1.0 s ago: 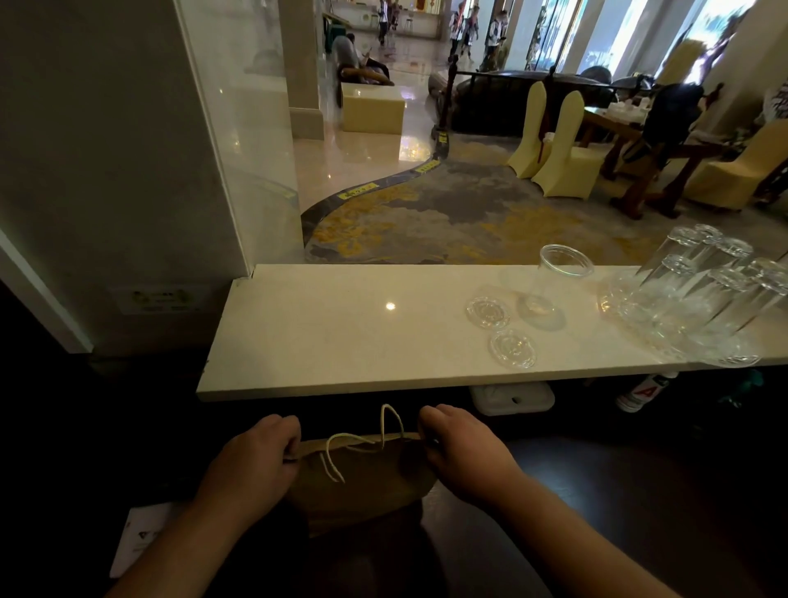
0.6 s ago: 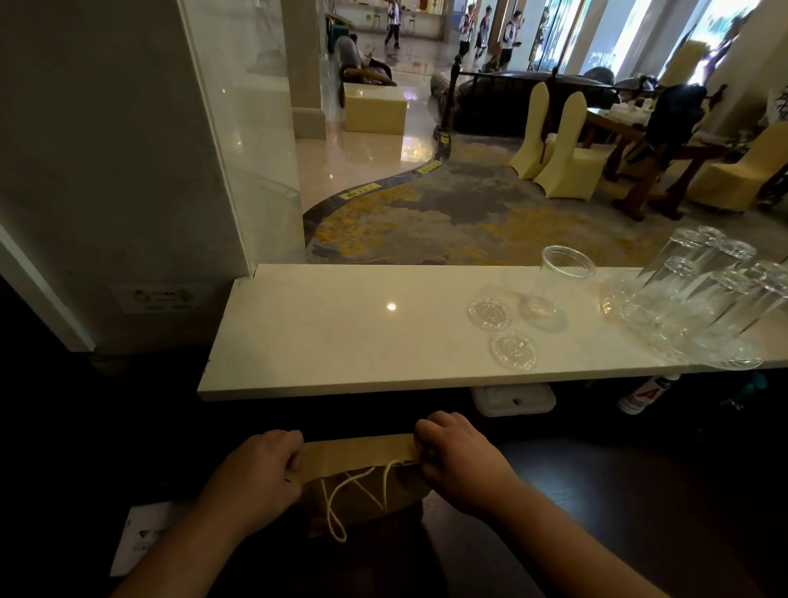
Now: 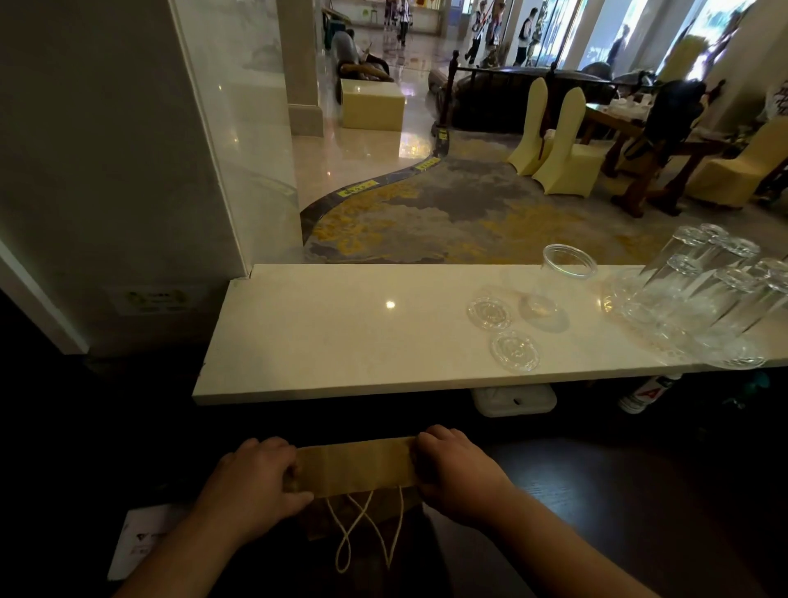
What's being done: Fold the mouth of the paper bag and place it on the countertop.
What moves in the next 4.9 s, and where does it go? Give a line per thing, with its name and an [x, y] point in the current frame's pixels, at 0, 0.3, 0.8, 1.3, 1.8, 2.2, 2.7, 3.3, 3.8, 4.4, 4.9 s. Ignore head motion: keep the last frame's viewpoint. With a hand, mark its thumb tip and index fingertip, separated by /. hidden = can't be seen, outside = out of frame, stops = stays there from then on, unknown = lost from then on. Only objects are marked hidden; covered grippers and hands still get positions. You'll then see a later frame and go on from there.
brown paper bag with string handles: [358, 490] [354, 489] [349, 486] [336, 493] [359, 482] [341, 497] [365, 488] [368, 486] [374, 475] [381, 444] [393, 416]
left hand: [321, 492]/[305, 466] [298, 473]/[285, 471] [298, 473]/[293, 466] [295, 472]/[282, 479] [276, 470]/[271, 485] [287, 472]/[272, 484] [306, 462]/[295, 469] [302, 453]/[294, 462] [298, 436]/[291, 445] [301, 393]/[295, 400] [296, 364]/[293, 369]
right hand: [413, 474]/[411, 454] [413, 466]/[407, 452] [415, 457]/[418, 454] [369, 458]/[366, 451] [290, 472]/[291, 467] [348, 458]/[345, 453] [432, 444]/[435, 444] [441, 452]/[442, 448] [445, 445]/[455, 442] [463, 405]/[463, 404] [491, 378]/[485, 377]

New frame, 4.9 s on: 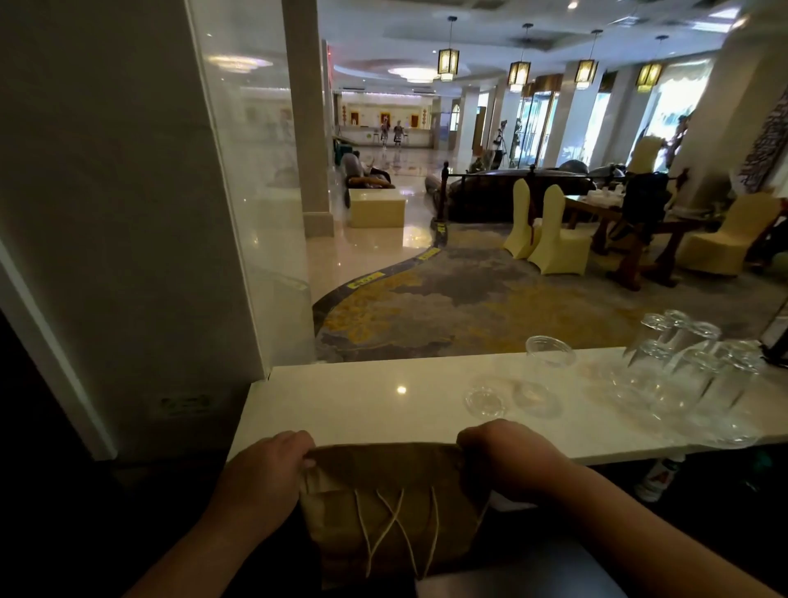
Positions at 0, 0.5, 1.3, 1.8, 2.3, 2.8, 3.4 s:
brown paper bag with string handles: [393, 509] [397, 475] [393, 392] [383, 371] [376, 369] [377, 376] [375, 380]
left hand: [308, 463]/[306, 468] [311, 420]/[308, 425] [309, 341]/[302, 350] [309, 326]/[303, 335] [309, 327]/[306, 333] [312, 336]/[312, 341] [326, 351]/[322, 330]
right hand: [477, 469]/[471, 468] [480, 421]/[476, 430] [462, 341]/[467, 346] [452, 327]/[447, 330] [437, 330]/[438, 335] [436, 340]/[436, 343] [426, 349]/[423, 339]

